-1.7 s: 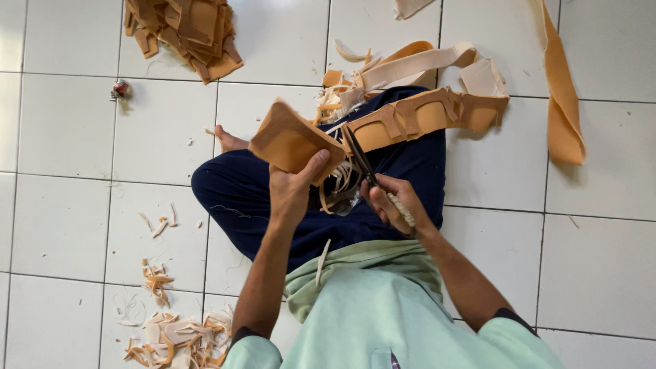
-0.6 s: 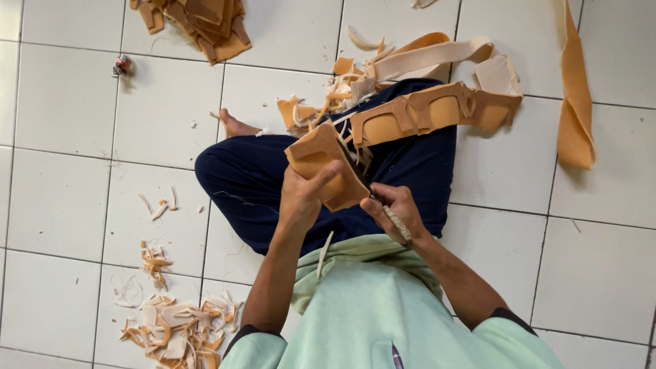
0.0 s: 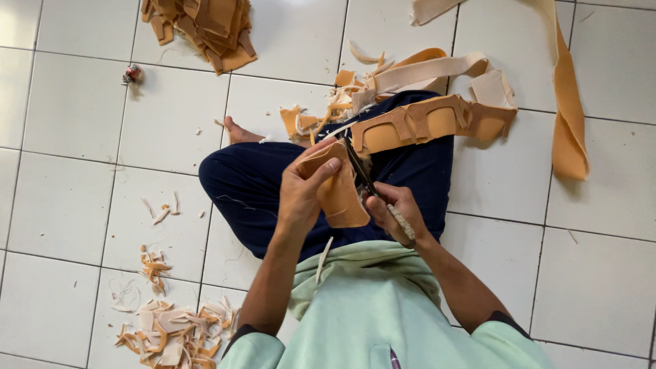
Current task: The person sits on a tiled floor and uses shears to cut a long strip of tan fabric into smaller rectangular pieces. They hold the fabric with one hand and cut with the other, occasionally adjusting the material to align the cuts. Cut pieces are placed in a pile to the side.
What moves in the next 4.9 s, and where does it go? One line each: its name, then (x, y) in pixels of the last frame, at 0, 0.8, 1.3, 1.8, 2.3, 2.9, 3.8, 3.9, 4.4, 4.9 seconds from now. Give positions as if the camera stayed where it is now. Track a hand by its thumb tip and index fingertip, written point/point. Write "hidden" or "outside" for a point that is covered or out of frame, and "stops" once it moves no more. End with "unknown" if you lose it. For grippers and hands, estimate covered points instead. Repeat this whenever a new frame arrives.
metal shears with wrapped handle: (369, 187) (388, 189) (435, 181) (383, 199) (378, 181) (382, 169) (378, 187) stops
tan fabric strip with brown patches: (433, 120) (433, 120) (430, 120) (390, 127) (392, 134) (420, 128) stops
tan rectangular fabric piece: (334, 186) outside hidden hidden hidden hidden hidden hidden hidden hidden
tan rectangular fabric piece: hidden hidden hidden hidden hidden (327, 147) (318, 141) (320, 145) (338, 164) (347, 176)
left hand: (336, 162)/(335, 142) (215, 38)/(215, 36) (385, 151)/(394, 143) (351, 131)/(347, 124) (351, 145)/(347, 136) (344, 146)/(341, 137) (339, 168)/(339, 162) (341, 170)/(340, 162) (353, 166)/(350, 159) (341, 152)/(340, 133)
right hand: (371, 200)/(365, 207) (394, 197)/(386, 214) (439, 186)/(421, 199) (385, 205)/(376, 214) (375, 186)/(369, 197) (379, 176)/(373, 192) (384, 206)/(371, 204) (382, 206)/(374, 210) (381, 203)/(373, 209) (374, 200)/(371, 204)

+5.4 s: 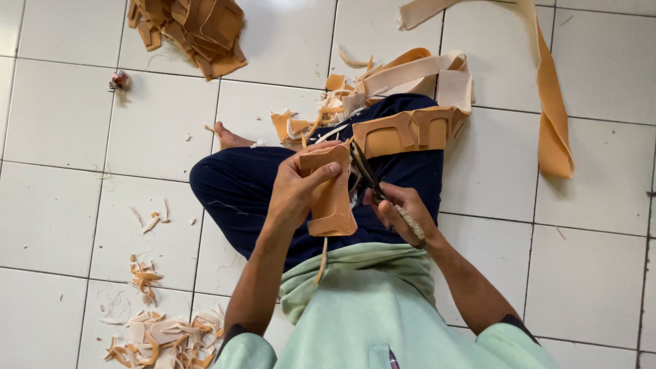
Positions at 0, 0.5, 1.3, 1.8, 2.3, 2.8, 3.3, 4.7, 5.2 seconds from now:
metal shears with wrapped handle: (376, 190) (374, 193) (418, 198) (362, 184) (362, 180) (360, 174) (363, 178) (360, 188) (367, 194)
tan fabric strip with brown patches: (410, 130) (410, 130) (403, 119) (372, 136) (370, 140) (397, 135) stops
tan rectangular fabric piece: (329, 191) (279, 111) (242, 99) stops
tan rectangular fabric piece: hidden hidden hidden hidden hidden (295, 148) (292, 147) (330, 183) (315, 196)
left hand: (338, 166)/(339, 145) (248, 100)/(230, 77) (393, 125)/(388, 118) (337, 146)/(330, 139) (339, 155)/(332, 144) (315, 147)/(308, 134) (317, 158)/(313, 145) (325, 158)/(324, 143) (325, 174)/(327, 156)
right hand: (381, 204)/(369, 205) (379, 202)/(375, 218) (418, 205)/(402, 219) (362, 195)/(354, 202) (360, 188)/(356, 201) (358, 184)/(353, 196) (366, 192)/(356, 199) (359, 199)/(355, 207) (371, 204)/(367, 211)

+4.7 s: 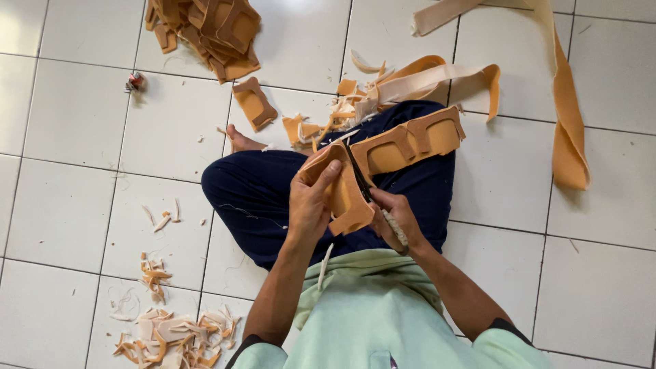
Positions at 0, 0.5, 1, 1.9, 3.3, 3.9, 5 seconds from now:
metal shears with wrapped handle: (369, 195) (376, 201) (384, 193) (384, 193) (388, 181) (392, 174) (394, 199)
tan fabric strip with brown patches: (408, 142) (408, 142) (408, 142) (408, 142) (392, 139) (421, 141) (421, 141)
tan rectangular fabric piece: (255, 104) (255, 104) (255, 104) (209, 5) stops
tan rectangular fabric piece: (339, 189) (324, 201) (211, 23) hidden hidden hidden hidden
left hand: (335, 164)/(334, 148) (335, 180)/(337, 162) (242, 67)/(233, 70) (269, 65)/(259, 60) (366, 146)/(360, 139) (368, 150)/(362, 143) (357, 175)/(356, 163)
right hand: (368, 206)/(364, 213) (380, 212)/(376, 218) (391, 201)/(379, 217) (387, 195)/(374, 210) (387, 194)/(376, 204) (390, 182)/(381, 200) (398, 214)/(382, 215)

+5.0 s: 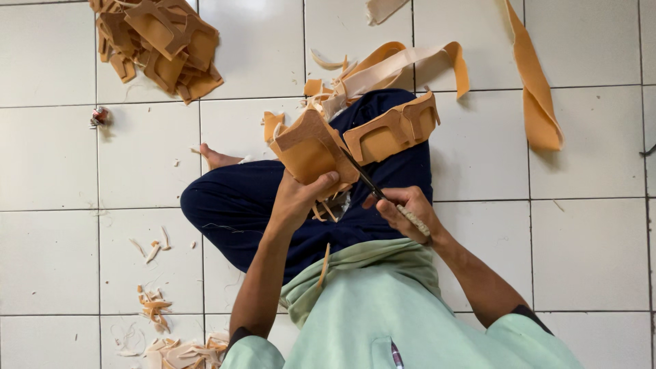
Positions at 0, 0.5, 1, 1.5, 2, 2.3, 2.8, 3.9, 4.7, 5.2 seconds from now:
metal shears with wrapped handle: (376, 191) (373, 196) (369, 190) (378, 196) (400, 185) (415, 170) (395, 198) (381, 174) (355, 184) (356, 183)
tan fabric strip with brown patches: (394, 129) (394, 129) (394, 129) (394, 129) (394, 129) (389, 131) (366, 121) (368, 165) stops
tan rectangular fabric piece: (313, 153) (330, 170) (338, 185) (328, 199) (203, 47) (249, 43) stops
tan rectangular fabric piece: hidden hidden hidden hidden hidden hidden hidden (312, 145) (290, 164) (298, 167)
left hand: (334, 173)/(333, 161) (341, 169)/(340, 164) (334, 161)/(332, 145) (335, 177)/(335, 156) (236, 108)/(225, 98) (371, 155)/(372, 148) (351, 122)/(343, 112) (327, 148)/(321, 139) (307, 161)/(303, 153) (317, 165)/(316, 159)
right hand: (380, 206)/(368, 207) (373, 204)/(370, 215) (369, 199)/(366, 210) (381, 207)/(372, 211) (400, 192)/(387, 198) (418, 171)/(398, 176) (396, 198)/(385, 210) (382, 183)/(373, 193) (348, 199)/(348, 195) (345, 197)/(349, 186)

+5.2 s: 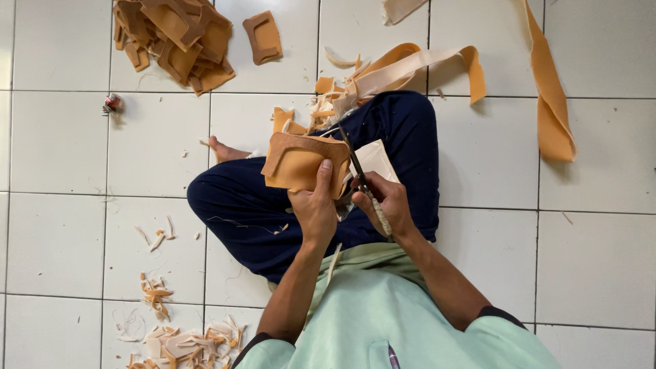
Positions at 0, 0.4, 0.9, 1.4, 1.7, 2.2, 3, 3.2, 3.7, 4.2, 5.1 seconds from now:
metal shears with wrapped handle: (363, 183) (365, 182) (361, 185) (363, 189) (366, 192) (364, 194) (366, 187) (372, 190) (398, 177) (418, 151) (423, 142)
tan rectangular fabric piece: (305, 164) (302, 161) (298, 159) (301, 159) (303, 152) (308, 162) (337, 187) (329, 192) (275, 105) (184, 23) hidden
left hand: (325, 164)/(324, 157) (319, 162)/(315, 153) (317, 163)/(315, 152) (319, 163)/(314, 152) (323, 172)/(319, 164) (317, 157)/(310, 145) (334, 163)/(335, 149) (334, 169)/(334, 148) (241, 90)/(235, 70) (264, 48)/(245, 54) (214, 104)/(187, 97)
right hand: (351, 197)/(355, 186) (362, 191)/(356, 195) (363, 198)/(356, 205) (368, 198)/(358, 208) (376, 208)/(359, 205) (365, 206)/(363, 214) (369, 197)/(361, 204) (378, 203)/(368, 209) (405, 179)/(391, 193) (423, 150)/(411, 166) (421, 144)/(411, 154)

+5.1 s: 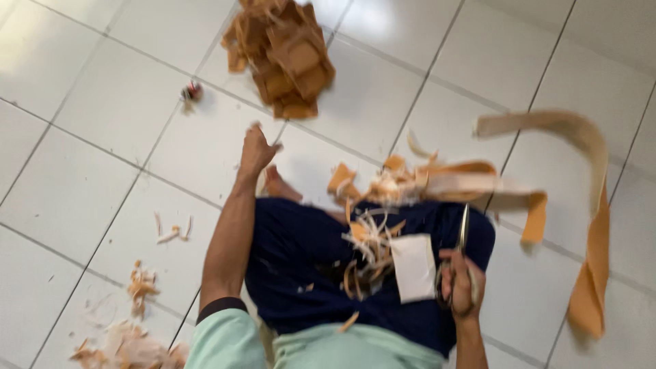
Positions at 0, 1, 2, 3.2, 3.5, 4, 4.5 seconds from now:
metal shears with wrapped handle: (459, 252) (444, 244) (385, 244) (384, 260) (389, 268) (389, 255) (384, 271)
tan fabric strip with brown patches: (414, 268) (375, 248) (318, 191) (332, 221) (349, 239) (361, 254) (338, 267)
left hand: (279, 128)/(258, 111) (357, 239)/(352, 221) (346, 197)/(333, 176) (338, 218)/(326, 187) (360, 236)/(359, 223) (353, 223)/(356, 197) (351, 242)/(352, 211)
right hand: (458, 254)/(442, 257) (425, 250)/(419, 237) (387, 258)/(369, 246) (389, 282)/(375, 275) (391, 283)/(370, 264) (386, 275)/(371, 254) (395, 294)/(372, 277)

